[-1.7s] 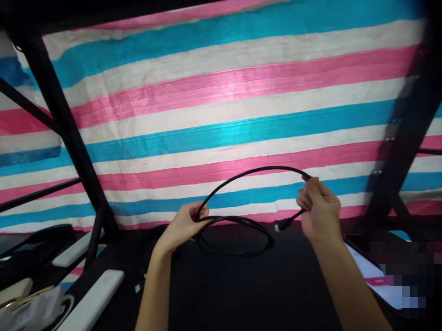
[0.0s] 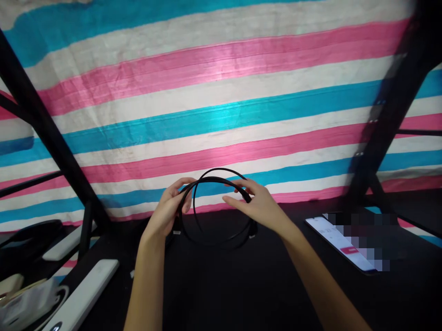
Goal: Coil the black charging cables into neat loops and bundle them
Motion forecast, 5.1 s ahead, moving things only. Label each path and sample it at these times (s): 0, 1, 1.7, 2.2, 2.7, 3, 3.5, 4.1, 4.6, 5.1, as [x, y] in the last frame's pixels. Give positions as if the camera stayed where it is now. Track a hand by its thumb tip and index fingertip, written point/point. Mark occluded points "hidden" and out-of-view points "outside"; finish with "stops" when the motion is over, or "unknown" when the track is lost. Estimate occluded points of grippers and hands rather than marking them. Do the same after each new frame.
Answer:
black charging cable: [215, 207] [232, 201] [239, 201] [243, 196] [241, 203] [236, 196] [244, 194] [259, 200] [267, 201] [245, 187]
left hand: [195, 189]/[197, 183] [203, 188]/[215, 180] [214, 192]/[211, 201] [151, 190]/[141, 198] [186, 213]/[193, 204] [185, 188]/[193, 199] unknown
right hand: [224, 195]/[225, 187] [250, 173]/[256, 189] [248, 178]/[245, 181] [284, 177]/[281, 177] [258, 183]/[256, 180] [274, 171]/[270, 163] [410, 160]/[417, 157] [367, 149]/[374, 144] [347, 145]/[348, 159] [374, 151]/[387, 157]

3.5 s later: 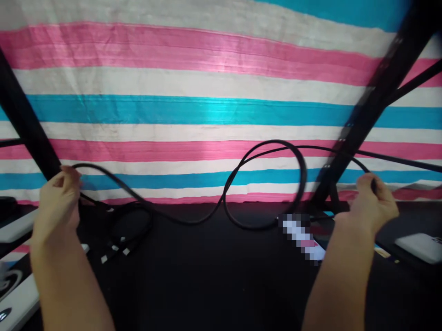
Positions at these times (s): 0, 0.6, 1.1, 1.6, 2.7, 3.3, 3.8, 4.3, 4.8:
black charging cable: [228, 188] [242, 194] [249, 195] [232, 180] [198, 171] [191, 171] [206, 192] [205, 187] [232, 178]
right hand: [363, 173]/[368, 171] [337, 158]/[342, 155] [323, 152]/[322, 164] [341, 162]/[348, 168] [275, 168]/[278, 167] [292, 165]/[299, 166] [237, 175]/[239, 179] [225, 179]/[225, 178] [260, 160]/[269, 174]

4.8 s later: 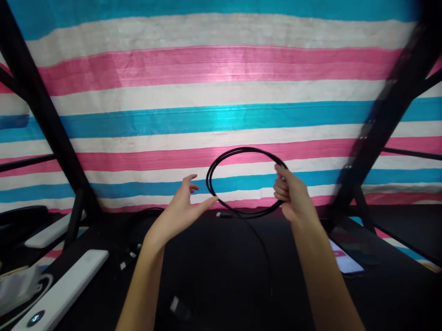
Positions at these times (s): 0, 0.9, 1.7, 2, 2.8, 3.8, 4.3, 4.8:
black charging cable: [245, 184] [279, 171] [235, 208] [233, 208] [228, 210] [225, 217] [223, 201] [222, 178]
left hand: [216, 199]/[201, 179] [216, 225]/[192, 229] [224, 184]/[222, 184] [225, 190]/[223, 197] [216, 178]/[214, 197] [223, 182]/[205, 204] [198, 176]/[179, 196] [193, 178]/[187, 196]
right hand: [275, 165]/[285, 179] [340, 153]/[322, 168] [235, 192]/[237, 193] [236, 187]/[238, 187] [233, 185]/[234, 183] [227, 195]/[229, 207] [245, 177]/[239, 186] [253, 173]/[243, 185]

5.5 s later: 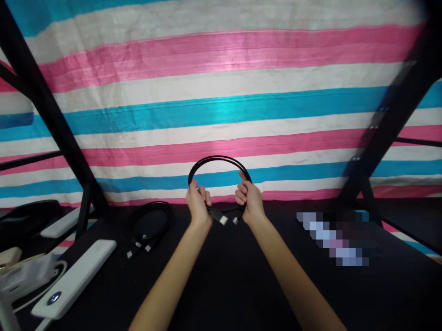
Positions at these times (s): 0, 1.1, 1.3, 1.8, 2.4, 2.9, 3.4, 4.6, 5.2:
black charging cable: [220, 186] [221, 227] [221, 226] [222, 226] [222, 226] [223, 218] [219, 221] stops
black charging cable: [150, 223] [150, 223] [150, 223] [150, 223] [150, 223] [150, 223] [142, 223] [142, 173] [209, 184]
right hand: [241, 179]/[238, 172] [239, 219]/[240, 217] [237, 219]/[236, 214] [238, 214]/[236, 212] [243, 228]/[243, 224] [243, 223]/[240, 216] [237, 202]/[240, 199] [203, 198]/[195, 196] [266, 166]/[240, 164]

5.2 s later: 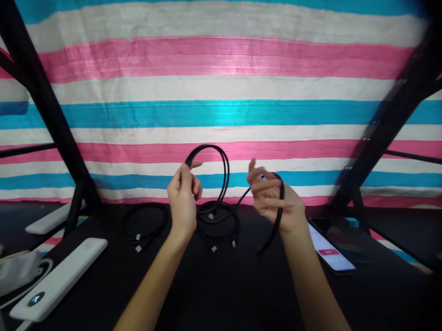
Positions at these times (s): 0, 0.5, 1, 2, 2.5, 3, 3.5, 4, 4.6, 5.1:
black charging cable: [218, 184] [208, 175] [196, 179] [203, 186] [178, 204] [191, 197] [217, 191] [225, 194] [234, 211] [221, 192]
left hand: [187, 162]/[201, 164] [119, 169]/[124, 171] [56, 192]/[45, 198] outside/[44, 147] outside/[19, 127] outside [59, 153]/[79, 142] [169, 166]/[176, 173] [225, 182]/[224, 183] [202, 169]/[200, 179]
right hand: [265, 170]/[239, 167] [343, 171]/[337, 181] [322, 176]/[333, 185] [279, 167]/[268, 165] [194, 215]/[202, 195] [224, 192]/[224, 181] [255, 173]/[250, 169] [248, 174]/[245, 173] [230, 197]/[226, 174] [239, 177]/[233, 181]

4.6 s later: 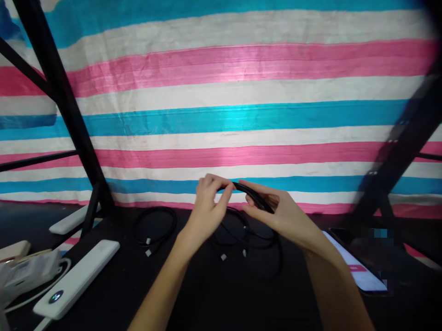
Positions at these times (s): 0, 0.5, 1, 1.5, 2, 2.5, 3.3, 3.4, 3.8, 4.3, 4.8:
black charging cable: [245, 221] [231, 200] [230, 189] [232, 219] [230, 222] [239, 193] [249, 173] [247, 175] [247, 174] [238, 183] [236, 198]
left hand: [234, 188]/[234, 189] [211, 175]/[209, 185] [197, 164]/[193, 187] [226, 181]/[213, 205] [225, 183]/[203, 203] [222, 180]/[205, 192] [221, 180]/[230, 189] [222, 181]/[227, 189] [223, 184]/[219, 184] [220, 184]/[217, 184] [217, 177]/[217, 185]
right hand: [240, 204]/[236, 180] [249, 184]/[242, 188] [252, 180]/[267, 199] [238, 189]/[234, 203] [233, 191]/[233, 203] [267, 177]/[286, 195] [279, 182]/[289, 203] [277, 183]/[285, 204] [278, 185]/[281, 206] [268, 183]/[273, 202] [262, 179]/[270, 191]

